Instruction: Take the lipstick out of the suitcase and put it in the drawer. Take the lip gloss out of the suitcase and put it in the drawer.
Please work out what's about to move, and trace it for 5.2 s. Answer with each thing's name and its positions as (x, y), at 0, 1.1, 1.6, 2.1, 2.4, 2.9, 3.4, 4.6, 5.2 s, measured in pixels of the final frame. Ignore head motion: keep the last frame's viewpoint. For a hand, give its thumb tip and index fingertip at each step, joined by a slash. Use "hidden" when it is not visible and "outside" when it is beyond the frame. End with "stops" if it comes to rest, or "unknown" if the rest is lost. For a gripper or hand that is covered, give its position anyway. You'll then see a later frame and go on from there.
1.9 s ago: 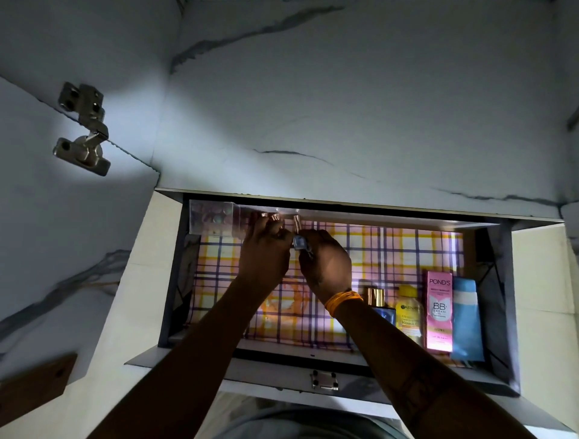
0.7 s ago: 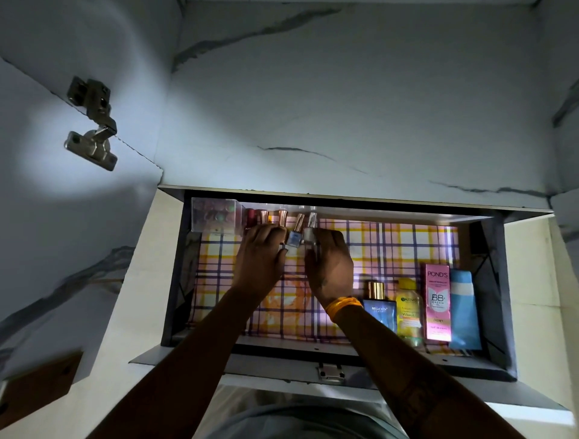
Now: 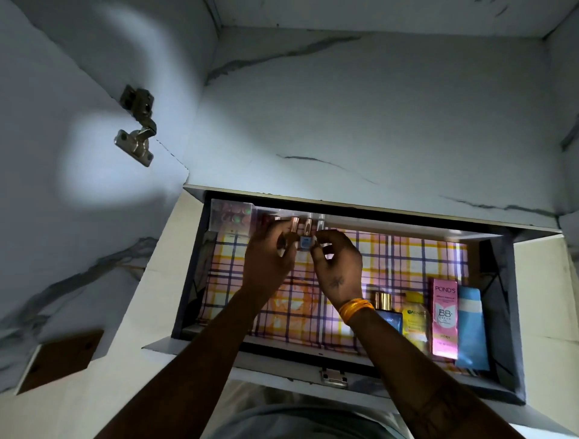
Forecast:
right hand: (316, 243)/(316, 235) outside unknown

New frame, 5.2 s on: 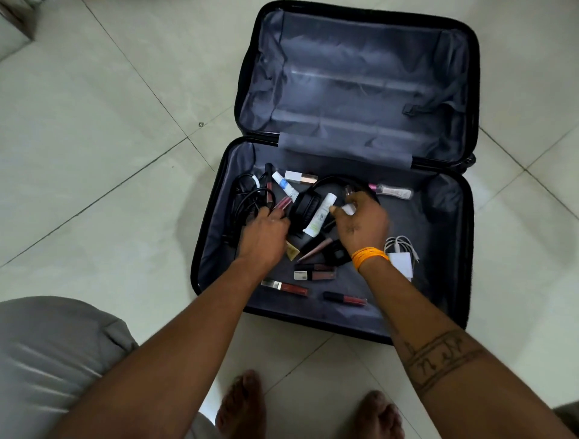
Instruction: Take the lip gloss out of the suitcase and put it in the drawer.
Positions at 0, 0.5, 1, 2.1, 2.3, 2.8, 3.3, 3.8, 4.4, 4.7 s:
pink liquid lipstick with black cap: (345, 299) (345, 299) (345, 299) (345, 299) (345, 299) (345, 299) (337, 286) (340, 276) (359, 243) (487, 187)
red liquid lipstick with black cap: (314, 267) (314, 267) (314, 267) (314, 267) (314, 267) (314, 267) (314, 267) (307, 273) (282, 245) (337, 192)
dark liquid lipstick with black cap: hidden (330, 225) (325, 214) (347, 196) (356, 197) (338, 239) hidden hidden (398, 217) outside
mauve liquid lipstick with black cap: (269, 183) (269, 183) (269, 183) (274, 167) (273, 163) (285, 204) (289, 254) (301, 270) (304, 224) (311, 116)
pale nail polish with black cap: (347, 210) (332, 215) hidden (356, 207) (360, 210) (350, 248) hidden hidden hidden hidden
left hand: (273, 231)/(279, 229) (287, 231)/(282, 218) (281, 217)/(276, 218) (274, 178)/(266, 176) (278, 172)/(271, 170) (296, 218)/(295, 219) (293, 269)/(287, 270) (302, 280)/(300, 269) (300, 217)/(307, 229) (401, 119)/(420, 147)
right hand: (334, 208)/(347, 201) (322, 211)/(329, 208) (306, 225)/(314, 222) (336, 206)/(339, 215) (343, 211)/(342, 215) (334, 259)/(346, 259) (348, 295)/(349, 276) (361, 287)/(353, 271) (361, 232)/(362, 245) (525, 173)/(544, 243)

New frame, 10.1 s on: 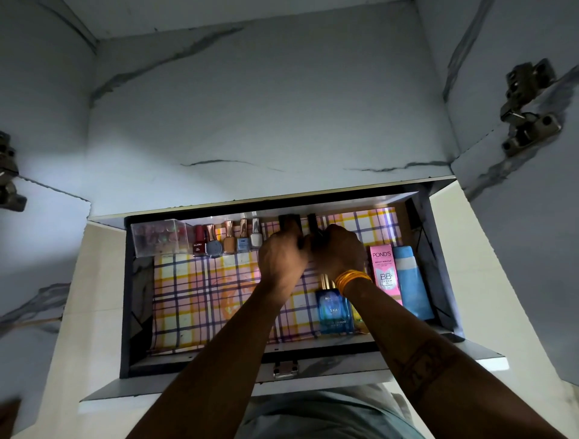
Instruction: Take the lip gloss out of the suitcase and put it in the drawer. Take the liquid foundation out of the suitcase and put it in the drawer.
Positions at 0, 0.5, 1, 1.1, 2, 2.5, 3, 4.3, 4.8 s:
pale nail polish with black cap: hidden hidden (323, 231) (325, 226) (267, 233) (267, 235) hidden hidden hidden
left hand: (308, 233)/(298, 235) (298, 254)/(282, 234) (294, 256)/(286, 233) (292, 257)/(284, 235) (239, 287)/(232, 265) (231, 287)/(228, 267) (201, 264)/(203, 252) unknown
right hand: (312, 234)/(324, 245) (321, 237)/(324, 241) (313, 231)/(321, 230) (313, 235)/(327, 222) (263, 245)/(271, 245) (275, 254)/(276, 245) (230, 249)/(228, 250) unknown

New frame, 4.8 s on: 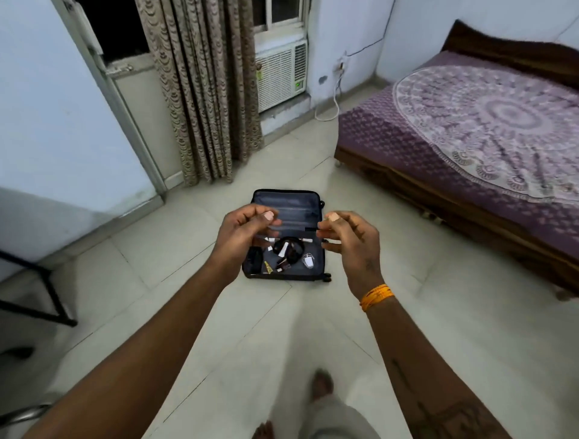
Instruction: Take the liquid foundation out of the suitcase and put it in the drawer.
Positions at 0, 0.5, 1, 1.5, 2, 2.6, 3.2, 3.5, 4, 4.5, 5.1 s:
black cosmetic tube: hidden hidden hidden hidden hidden (280, 269) (287, 242) (289, 243) (292, 244) (295, 246) (297, 240)
left hand: (268, 213)/(274, 216) (284, 169)/(288, 171) (273, 198)/(276, 200) (268, 262)/(268, 263) (269, 268)/(264, 271) (269, 267)/(266, 269) (269, 264)/(265, 269) (268, 259)/(267, 261) (284, 266)/(281, 264) (287, 267)/(284, 265) (273, 248)/(276, 251)
right hand: (333, 215)/(325, 220) (315, 169)/(311, 175) (299, 202)/(298, 205) (277, 250)/(280, 253) (284, 266)/(281, 263) (284, 266)/(281, 263) (286, 245)/(287, 245) (292, 245)/(298, 245) (291, 249)/(296, 250) (291, 248)/(295, 248) (292, 241)/(294, 242)

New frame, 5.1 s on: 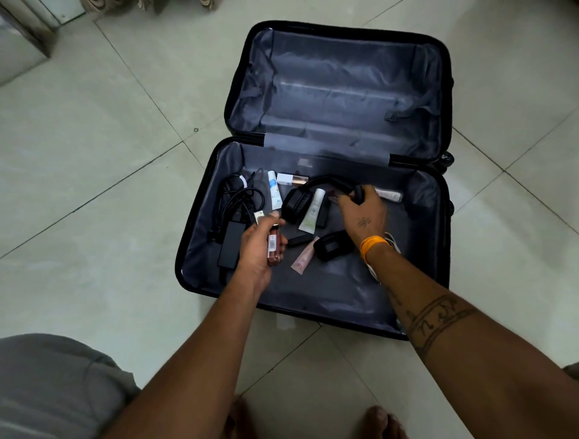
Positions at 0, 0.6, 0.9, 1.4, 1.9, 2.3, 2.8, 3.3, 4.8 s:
red lip gloss with gold cap: (260, 220) (230, 216) (222, 214) (222, 215) (206, 194) outside hidden hidden hidden
brown lip gloss with gold cap: (273, 243) (228, 225) (210, 220) (196, 217) (81, 87) hidden hidden hidden hidden
foundation tube with white cap: (292, 180) (292, 180) (292, 180) (281, 182) (278, 186) (299, 48) hidden hidden hidden
maroon lipstick with white label: (336, 199) (309, 194) (282, 174) hidden hidden hidden hidden hidden hidden
black cosmetic tube: (358, 194) (302, 173) (278, 164) (278, 173) (306, 169) outside hidden hidden hidden
left hand: (279, 216)/(286, 225) (253, 208)/(253, 220) (244, 205)/(242, 221) (244, 207)/(239, 221) (239, 184)/(231, 199) (82, 1)/(26, 30) unknown
right hand: (341, 195)/(348, 196) (300, 184)/(300, 182) (288, 177)/(288, 168) (290, 181)/(289, 172) (274, 188)/(285, 189) outside/(315, 6) unknown

